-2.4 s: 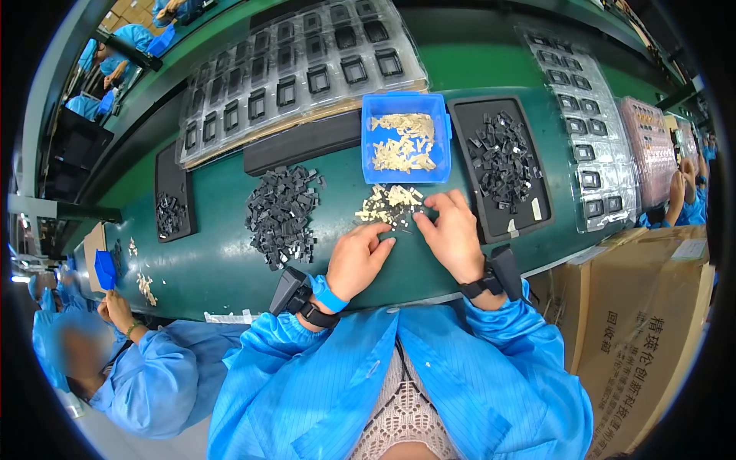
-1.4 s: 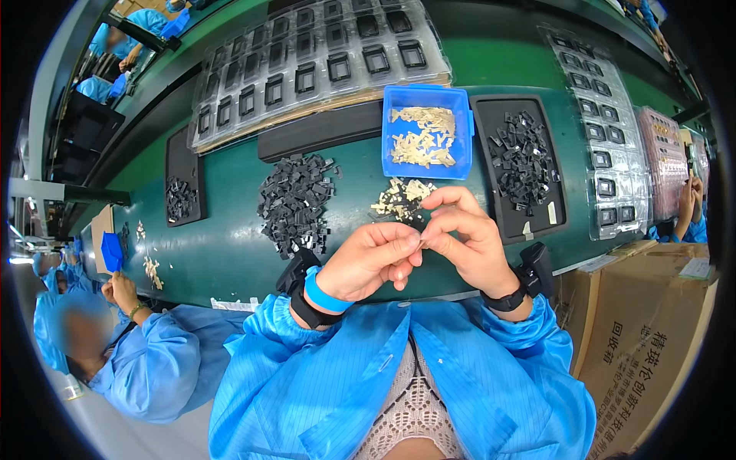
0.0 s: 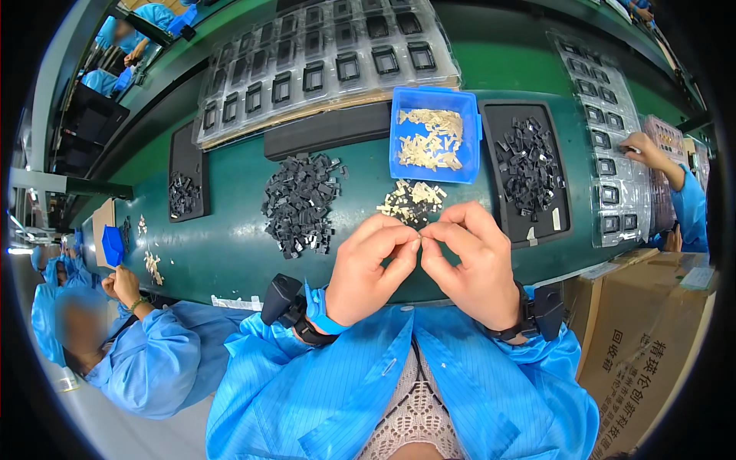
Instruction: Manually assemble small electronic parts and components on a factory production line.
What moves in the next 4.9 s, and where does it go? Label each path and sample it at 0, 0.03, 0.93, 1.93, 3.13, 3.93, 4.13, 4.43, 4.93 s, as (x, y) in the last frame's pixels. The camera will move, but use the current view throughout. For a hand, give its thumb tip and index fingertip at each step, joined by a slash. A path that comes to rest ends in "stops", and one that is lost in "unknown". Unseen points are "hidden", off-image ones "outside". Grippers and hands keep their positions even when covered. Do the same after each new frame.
small black adhesive strip: (420, 235) (420, 235) (415, 231) (418, 252) (467, 188) (479, 181) (469, 185) (453, 192) (417, 223)
left hand: (414, 247)/(412, 238) (414, 247)/(413, 237) (408, 243)/(408, 233) (403, 240)/(410, 254) (411, 203)/(407, 201) (344, 194)/(340, 185) (348, 175)/(339, 172) (360, 183)/(356, 182) (400, 230)/(400, 209)
right hand: (427, 245)/(431, 236) (427, 244)/(431, 236) (439, 222)/(442, 217) (422, 247)/(421, 235) (460, 199)/(465, 196) (476, 200)/(480, 190) (466, 206)/(471, 194) (448, 212)/(454, 196) (422, 233)/(431, 209)

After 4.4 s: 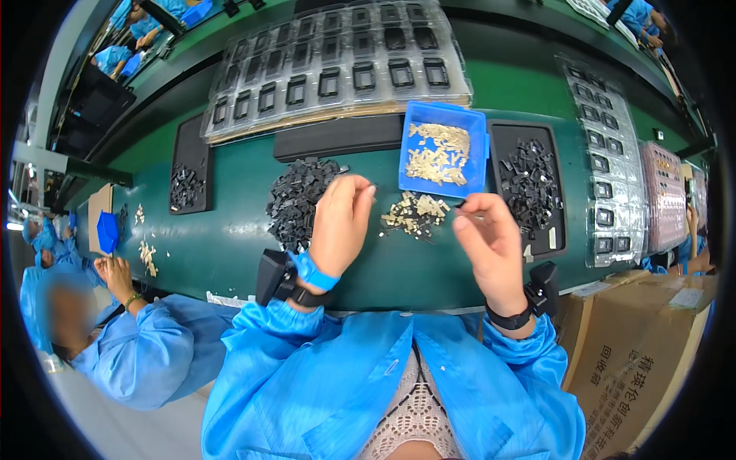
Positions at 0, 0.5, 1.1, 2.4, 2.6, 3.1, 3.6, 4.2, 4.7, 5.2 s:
small black adhesive strip: (459, 206) (424, 233) (438, 237) (425, 237) (424, 236) (421, 237) hidden hidden hidden hidden
small black plastic housing: hidden (417, 237) (416, 238) (417, 238) (418, 237) (416, 240) (418, 241) (420, 238) (420, 255) (421, 242)
left hand: (368, 191)/(364, 189) (407, 240)/(408, 219) (401, 246)/(407, 231) (404, 249)/(406, 234) (404, 249)/(406, 236) (404, 250)/(406, 237) (402, 249)/(407, 238) (401, 244)/(408, 229) (404, 252)/(415, 242) (403, 246)/(408, 241)
right hand: (453, 225)/(459, 209) (428, 244)/(438, 221) (435, 248)/(447, 235) (433, 245)/(442, 241) (432, 244)/(442, 241) (430, 244)/(443, 239) (429, 244)/(441, 240) (433, 246)/(438, 235) (432, 259)/(431, 268) (437, 250)/(427, 252)

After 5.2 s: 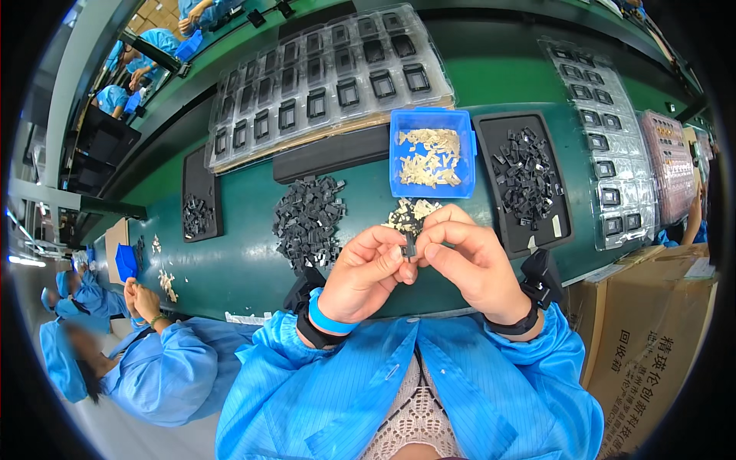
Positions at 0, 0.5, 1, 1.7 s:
left hand: (395, 251)/(398, 246) (395, 249)/(407, 240) (397, 251)/(405, 237) (406, 258)/(398, 231)
right hand: (427, 252)/(418, 255) (414, 242)/(416, 243) (423, 235)/(419, 242) (426, 243)/(423, 246)

